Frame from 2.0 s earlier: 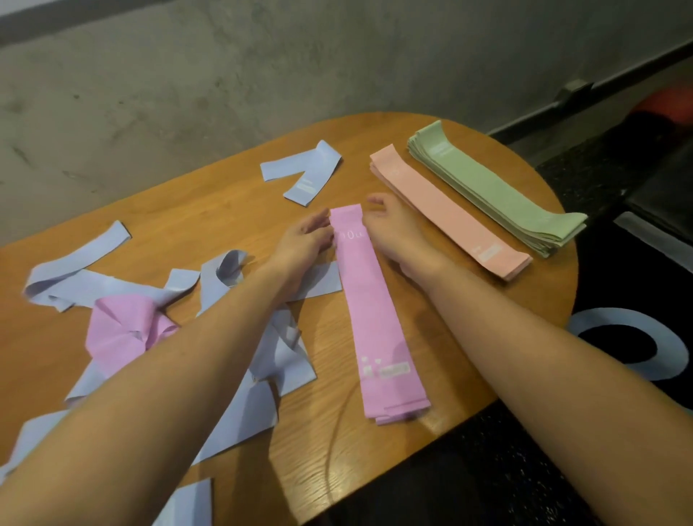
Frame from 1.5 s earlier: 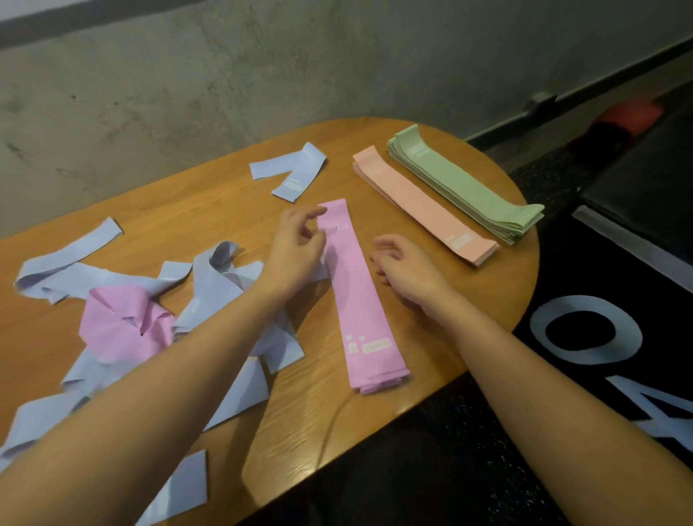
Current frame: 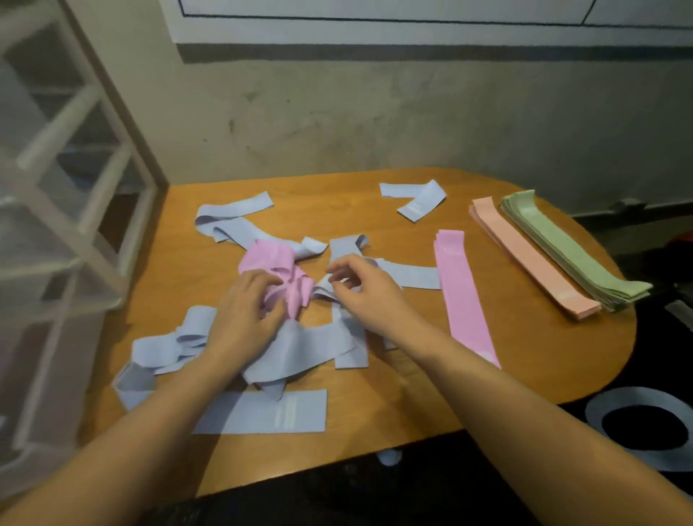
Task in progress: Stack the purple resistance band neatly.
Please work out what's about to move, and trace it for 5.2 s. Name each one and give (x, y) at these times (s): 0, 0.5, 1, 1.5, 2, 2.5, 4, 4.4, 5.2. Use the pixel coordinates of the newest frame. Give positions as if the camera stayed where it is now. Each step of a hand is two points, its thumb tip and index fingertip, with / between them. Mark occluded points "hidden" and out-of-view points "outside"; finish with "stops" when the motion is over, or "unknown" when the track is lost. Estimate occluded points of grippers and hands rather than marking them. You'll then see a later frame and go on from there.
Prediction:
purple resistance band: (277, 271) (276, 273) (304, 276) (337, 286) (382, 304) (383, 275) (433, 299) (446, 300) (466, 305)
left hand: (282, 304)/(280, 288) (275, 308)/(269, 303) (281, 309)/(275, 300) (318, 305)/(310, 272) (338, 286)/(349, 291) (348, 240)/(361, 240) (408, 280)/(429, 277) (402, 261)/(423, 257) (467, 224)/(500, 220)
right hand: (335, 283)/(327, 273) (284, 311)/(291, 290) (327, 283)/(325, 288) (353, 271)/(364, 266) (421, 261)/(421, 241) (436, 302)/(434, 277) (496, 257)/(507, 238) (510, 275)/(521, 266) (523, 260)/(506, 257)

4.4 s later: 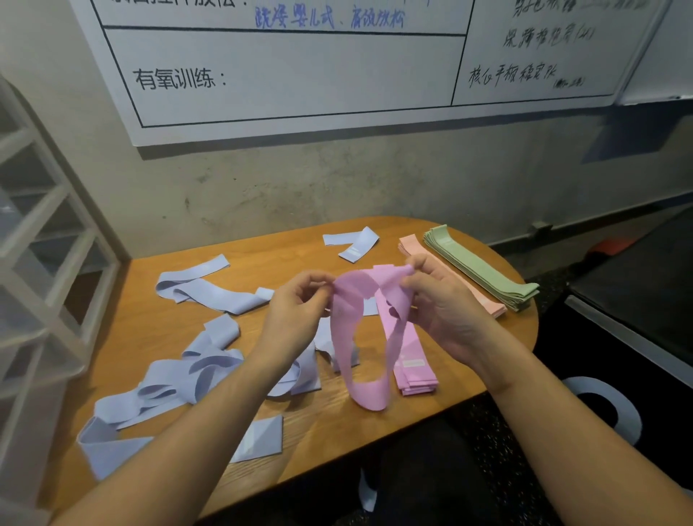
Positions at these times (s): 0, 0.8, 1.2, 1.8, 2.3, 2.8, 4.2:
purple resistance band: (366, 314) (378, 315) (377, 309) (389, 335) (401, 312) (386, 305) (380, 299)
left hand: (323, 288)/(337, 281) (354, 250)/(370, 244) (342, 256)/(364, 246) (364, 274)/(377, 266) (356, 278)/(386, 306) (385, 262)/(377, 245) (380, 271)/(378, 235)
right hand: (395, 283)/(398, 275) (395, 269)/(387, 270) (399, 280)/(391, 267) (402, 271)/(395, 283) (412, 274)/(401, 294) (404, 273)/(392, 294) (393, 299)/(382, 276)

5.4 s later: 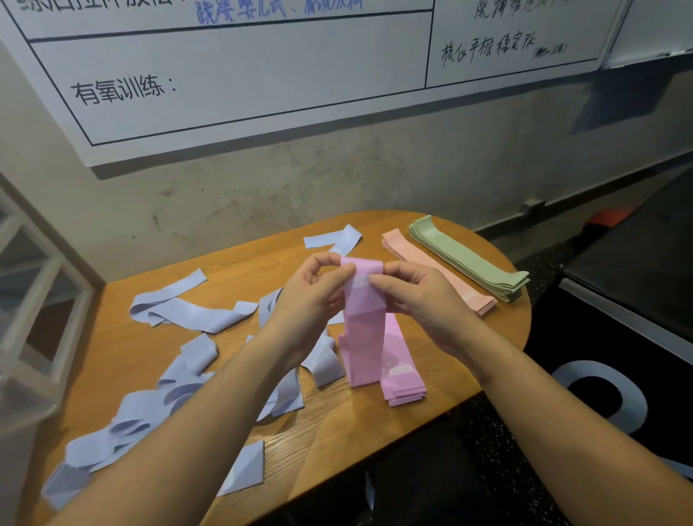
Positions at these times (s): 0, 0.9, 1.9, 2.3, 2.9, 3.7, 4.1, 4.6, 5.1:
purple resistance band: (364, 320) (361, 310) (355, 305) (372, 260) (380, 327) (384, 335) (385, 332) (385, 333) (377, 323)
left hand: (352, 267)/(346, 265) (356, 278)/(359, 273) (346, 239)/(347, 235) (355, 215)/(355, 210) (364, 274)/(369, 266) (364, 279)/(354, 263) (365, 311)/(368, 307) (382, 336)/(378, 332) (319, 328)/(325, 322)
right hand: (374, 277)/(362, 276) (375, 272)/(369, 264) (376, 207)/(366, 213) (380, 299)/(372, 291) (395, 363)/(392, 347) (414, 376)/(410, 364) (410, 375)/(407, 370) (408, 389)/(405, 376) (360, 355)/(356, 357)

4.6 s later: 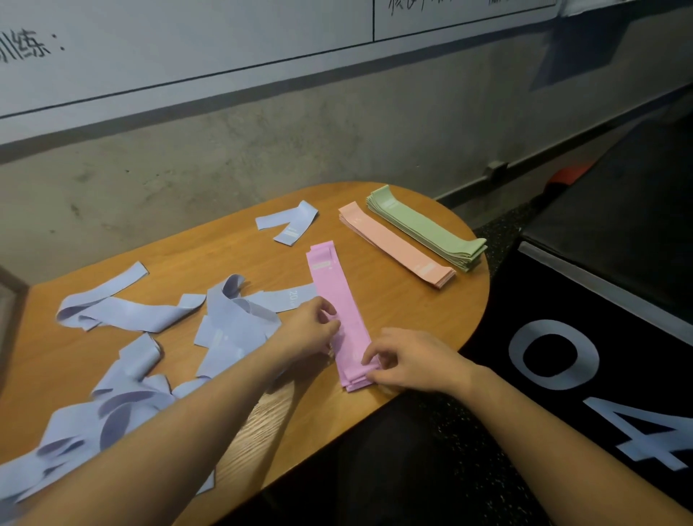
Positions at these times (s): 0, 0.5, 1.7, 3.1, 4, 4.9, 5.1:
purple resistance band: (342, 314) (331, 305) (331, 305) hidden hidden hidden hidden
stack of purple resistance bands: (343, 318) (343, 318) (343, 318) (332, 287) (370, 309) (366, 309) (365, 294)
left hand: (338, 319)/(334, 314) (267, 317)/(273, 311) (278, 274)/(279, 256) (294, 217)/(291, 212) (297, 300)/(312, 291) (298, 300)/(300, 289) (297, 276)/(296, 266)
right hand: (363, 373)/(361, 359) (311, 343)/(308, 345) (337, 302)/(336, 286) (335, 319)/(340, 312) (424, 335)/(421, 325) (443, 326)/(443, 325) (439, 313)/(441, 314)

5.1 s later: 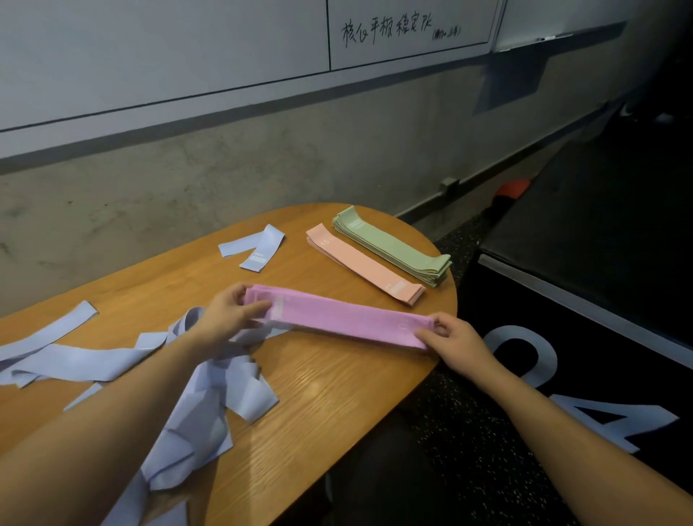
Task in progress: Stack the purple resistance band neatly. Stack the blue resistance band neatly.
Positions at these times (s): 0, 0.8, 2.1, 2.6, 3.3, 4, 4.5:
stack of purple resistance bands: (340, 318) (347, 279) (342, 285) stops
blue resistance band: hidden hidden hidden (235, 378) (234, 365) (256, 334) (280, 351)
tangled pile of blue resistance bands: (193, 418) (193, 418) (193, 418) (193, 418) (193, 418) (174, 437) (169, 438)
left hand: (269, 305)/(267, 294) (300, 242)/(297, 242) (247, 259)/(256, 257) (198, 385)/(204, 361) (189, 414)/(188, 370) (225, 393)/(220, 358) (218, 364)/(207, 367)
right hand: (414, 331)/(416, 332) (397, 308)/(404, 313) (358, 316)/(369, 332) (267, 352)/(265, 345) (234, 356)/(223, 357) (287, 316)/(293, 330) (301, 321)/(312, 317)

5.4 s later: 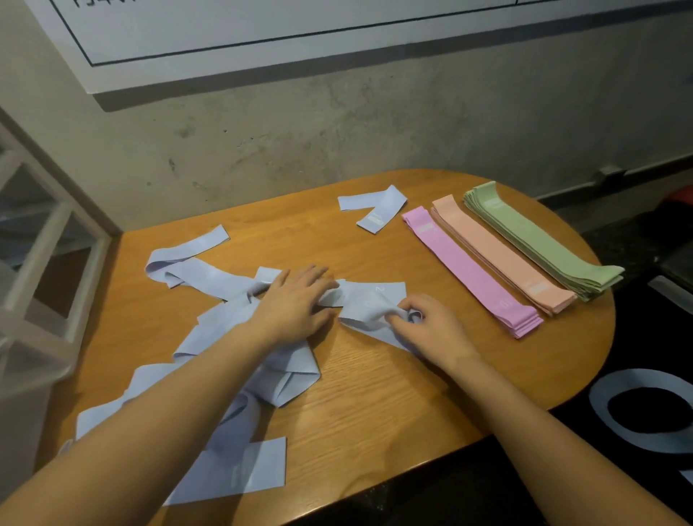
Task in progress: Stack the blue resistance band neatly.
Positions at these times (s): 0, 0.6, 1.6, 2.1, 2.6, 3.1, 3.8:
blue resistance band: (376, 317) (387, 322) (416, 327) (405, 323) (376, 284) (368, 306) (376, 308)
tangled pile of blue resistance bands: (260, 358) (247, 361) (273, 366) stops
left hand: (335, 307)/(337, 281) (277, 285)/(262, 278) (383, 253)/(392, 264) (388, 246)/(403, 236) (349, 208)/(355, 185) (339, 259)/(332, 241) (338, 267)/(351, 262)
right hand: (389, 316)/(396, 324) (381, 306)/(393, 307) (400, 278)/(398, 274) (407, 258)/(413, 244) (381, 309)/(379, 313) (378, 341)/(385, 303) (395, 329)/(389, 327)

